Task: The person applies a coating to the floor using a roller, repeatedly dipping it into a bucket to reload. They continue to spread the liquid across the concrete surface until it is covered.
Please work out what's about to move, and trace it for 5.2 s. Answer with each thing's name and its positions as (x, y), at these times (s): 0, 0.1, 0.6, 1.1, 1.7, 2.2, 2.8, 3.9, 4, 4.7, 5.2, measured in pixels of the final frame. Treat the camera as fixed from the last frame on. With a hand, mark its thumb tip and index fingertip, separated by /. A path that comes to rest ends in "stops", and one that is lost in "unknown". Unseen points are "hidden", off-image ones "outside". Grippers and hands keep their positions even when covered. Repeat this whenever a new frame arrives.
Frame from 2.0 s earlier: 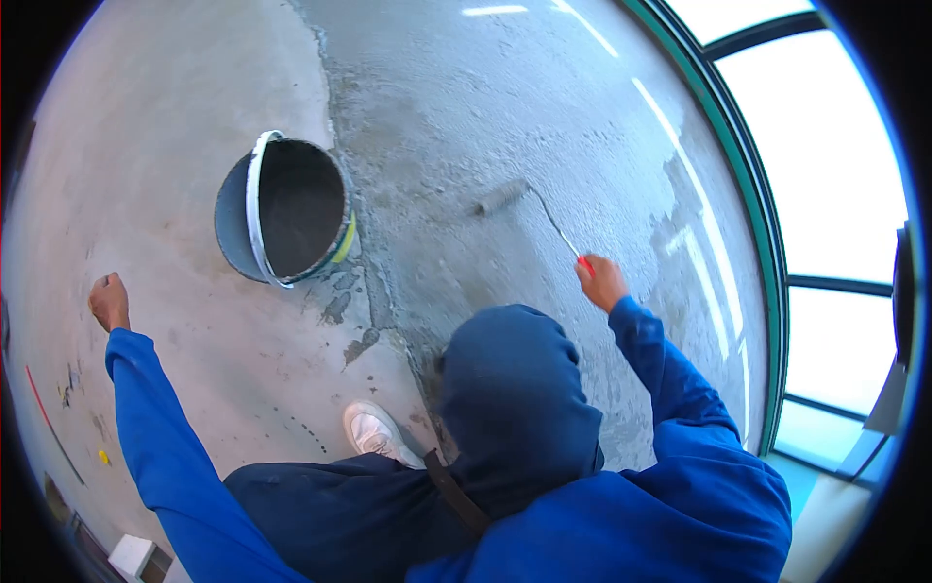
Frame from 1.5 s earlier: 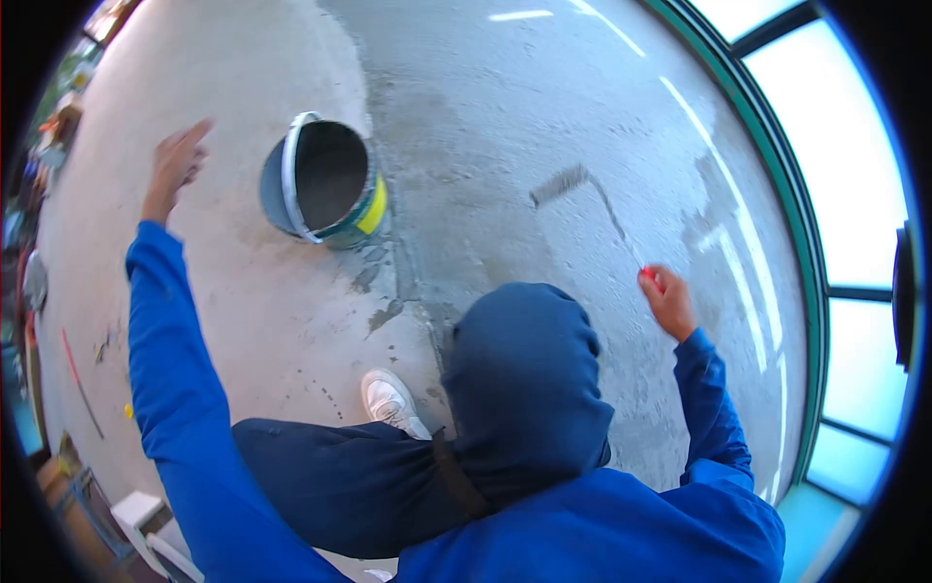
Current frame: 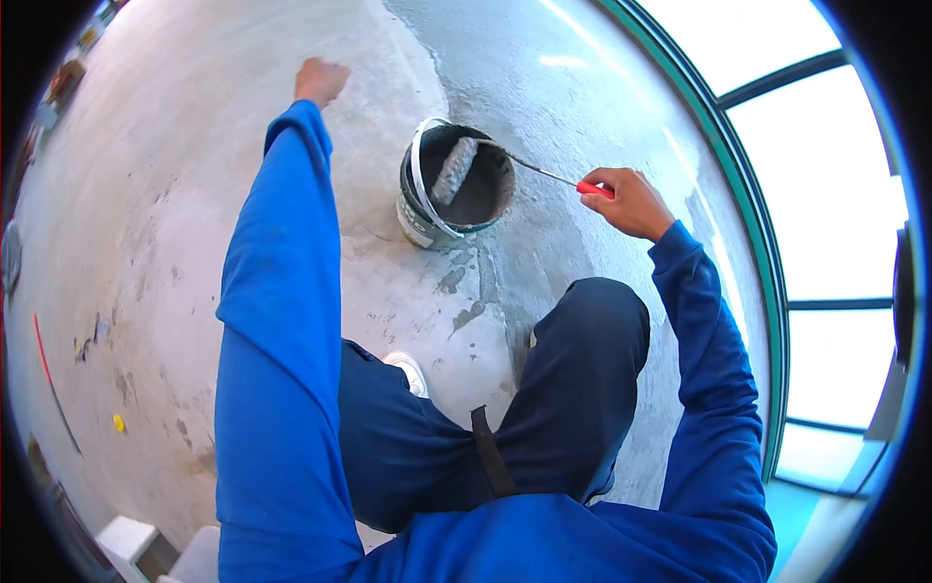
paint roller with red handle: (518, 163) (526, 169) (537, 209) (564, 148) (562, 185) (616, 298) (552, 134) (612, 276) (621, 302) (536, 157) (497, 170)
left hand: (344, 70)/(338, 80) (333, 81)/(325, 86) (312, 83)/(305, 85) (218, 145)/(210, 151) (204, 156)/(195, 158) (246, 127)/(237, 126) (234, 152)/(225, 153) (241, 128)/(231, 127) (243, 125)/(234, 123) (223, 126)/(215, 130) (210, 134)/(203, 137)
right hand: (587, 198)/(585, 186) (593, 214)/(588, 199) (588, 252)/(576, 247) (594, 187)/(585, 182) (579, 234)/(580, 223) (634, 355)/(636, 342) (573, 166)/(572, 158) (627, 330)/(628, 315) (632, 359)/(635, 343) (613, 183)/(598, 172) (548, 178)/(532, 172)

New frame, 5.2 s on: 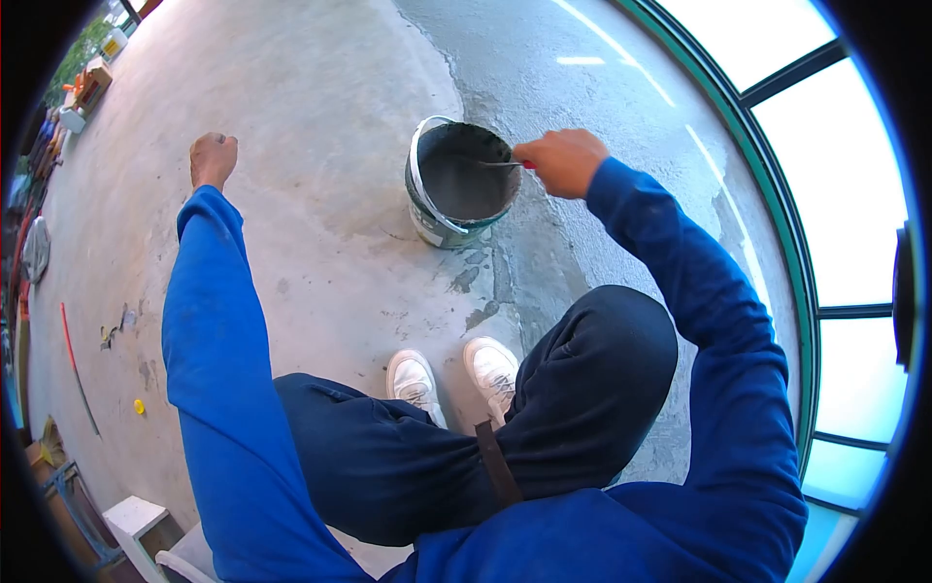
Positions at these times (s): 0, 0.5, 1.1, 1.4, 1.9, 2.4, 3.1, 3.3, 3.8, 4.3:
paint roller with red handle: (495, 163) (532, 187) (563, 162) (565, 126) (525, 102) (559, 165) (502, 78) (511, 93) (504, 83) (529, 152)
left hand: (227, 138)/(222, 141) (241, 132)/(236, 133) (238, 142)/(231, 144) (239, 151)/(231, 151) (233, 173)/(225, 176) (254, 150)/(246, 151) (225, 188)/(217, 189) (225, 184)/(218, 184) (238, 168)/(229, 169) (223, 167)/(215, 168)
right hand: (547, 168)/(531, 163) (601, 228)/(590, 219) (627, 216)/(612, 206) (600, 167)/(592, 159) (542, 136)/(539, 125) (581, 216)/(582, 201) (508, 102)/(506, 93) (521, 133)/(521, 107) (507, 118)/(508, 105) (534, 209)/(537, 179)

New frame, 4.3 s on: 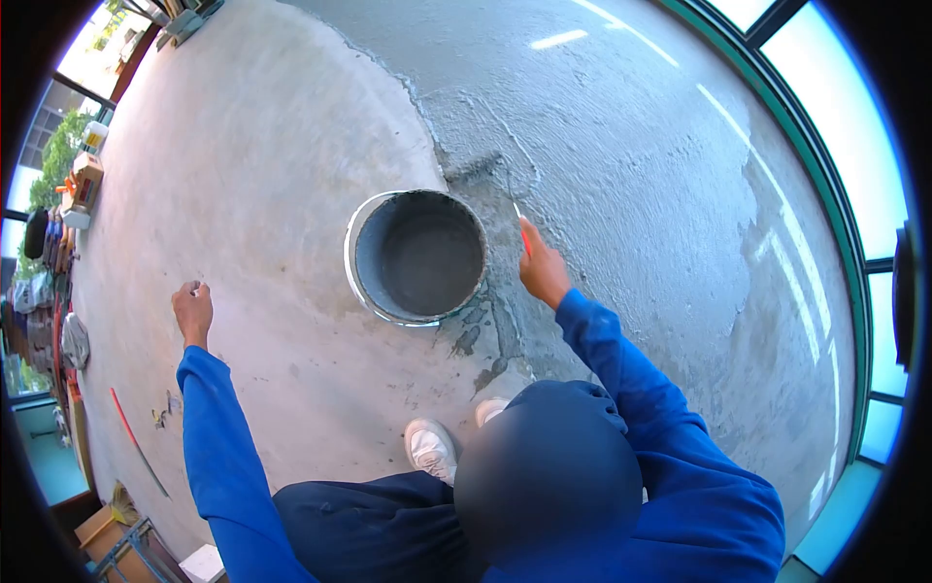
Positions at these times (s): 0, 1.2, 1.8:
paint roller with red handle: (508, 187) (512, 194) (533, 227)
left hand: (202, 285)/(198, 285) (249, 306)/(240, 282) (251, 311)/(244, 289)
right hand: (526, 255)/(524, 217) (526, 263)/(524, 229) (557, 298)/(554, 265)

